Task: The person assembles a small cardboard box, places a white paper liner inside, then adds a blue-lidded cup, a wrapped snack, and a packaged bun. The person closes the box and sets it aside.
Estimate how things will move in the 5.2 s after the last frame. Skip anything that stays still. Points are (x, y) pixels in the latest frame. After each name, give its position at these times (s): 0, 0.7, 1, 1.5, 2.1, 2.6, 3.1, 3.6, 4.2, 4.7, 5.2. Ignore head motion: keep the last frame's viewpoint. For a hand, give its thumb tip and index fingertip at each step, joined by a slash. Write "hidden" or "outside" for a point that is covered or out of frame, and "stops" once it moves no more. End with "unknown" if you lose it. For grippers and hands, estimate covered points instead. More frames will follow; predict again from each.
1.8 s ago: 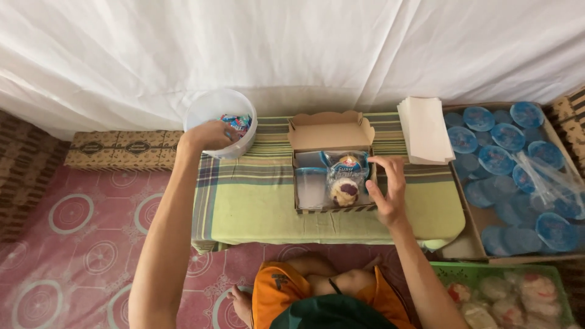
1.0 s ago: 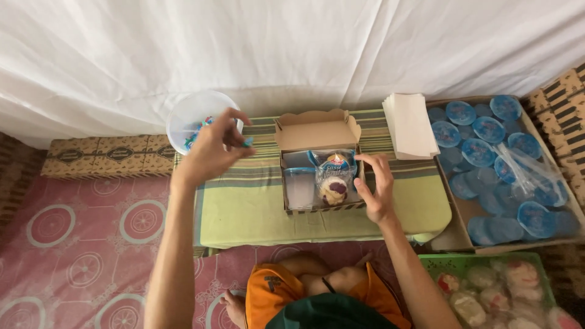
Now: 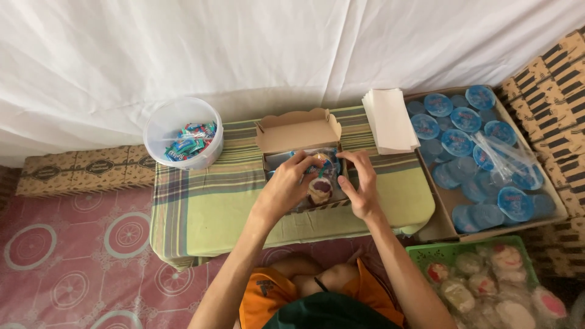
left hand: (317, 174)/(319, 167) (305, 171)/(306, 161) (272, 162)/(258, 146) (261, 146)/(252, 134) (255, 157)/(253, 143) (258, 172)/(263, 154) (258, 184)/(266, 169) (285, 215)/(275, 186) (277, 214)/(271, 188) (277, 213)/(271, 190) (289, 221)/(275, 196)
right hand: (340, 174)/(335, 155) (339, 175)/(336, 155) (339, 176)/(337, 155) (340, 176)/(341, 152) (342, 176)/(350, 149) (337, 174)/(351, 146) (354, 183)/(348, 159) (361, 184)/(351, 165) (356, 200)/(345, 181) (349, 202)/(344, 180) (348, 206)/(340, 183)

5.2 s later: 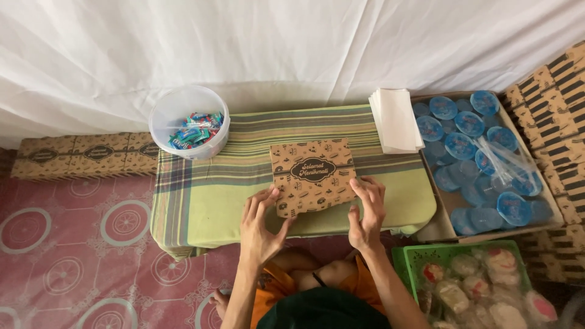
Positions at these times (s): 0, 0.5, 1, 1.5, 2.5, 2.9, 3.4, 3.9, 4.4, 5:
printed brown cardboard box: (314, 177) (311, 175) (312, 174) (313, 173) (314, 175) (315, 175) (313, 174) (318, 170) (323, 164) (304, 161)
left hand: (293, 215)/(280, 189) (300, 177)/(292, 163) (302, 164)/(285, 139) (299, 169)/(280, 142) (279, 186)/(268, 159) (281, 189)/(284, 164) (287, 194)/(285, 168) (287, 190)/(266, 169) (303, 183)/(281, 178) (302, 178)/(227, 181)
right hand: (353, 202)/(347, 178) (339, 181)/(332, 164) (312, 171)/(304, 144) (318, 170)/(319, 140) (340, 172)/(346, 143) (343, 176)/(343, 143) (341, 177)/(344, 141) (351, 175)/(359, 143) (356, 174)/(370, 143) (374, 169)/(368, 145)

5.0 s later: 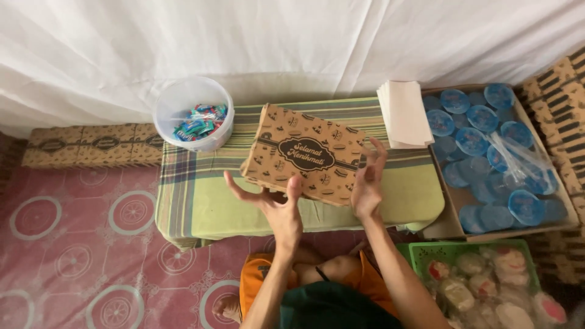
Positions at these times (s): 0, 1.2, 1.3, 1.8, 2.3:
printed brown cardboard box: (307, 155) (126, 200) (125, 202) (118, 199) (67, 194)
left hand: (304, 174)/(229, 175) (112, 206)/(87, 225) (112, 206)/(87, 226) (149, 206)/(138, 202) (95, 206)/(91, 195)
right hand: (379, 165)/(374, 140) (332, 169)/(328, 158) (331, 169)/(327, 158) (330, 168)/(327, 159) (337, 168)/(331, 156)

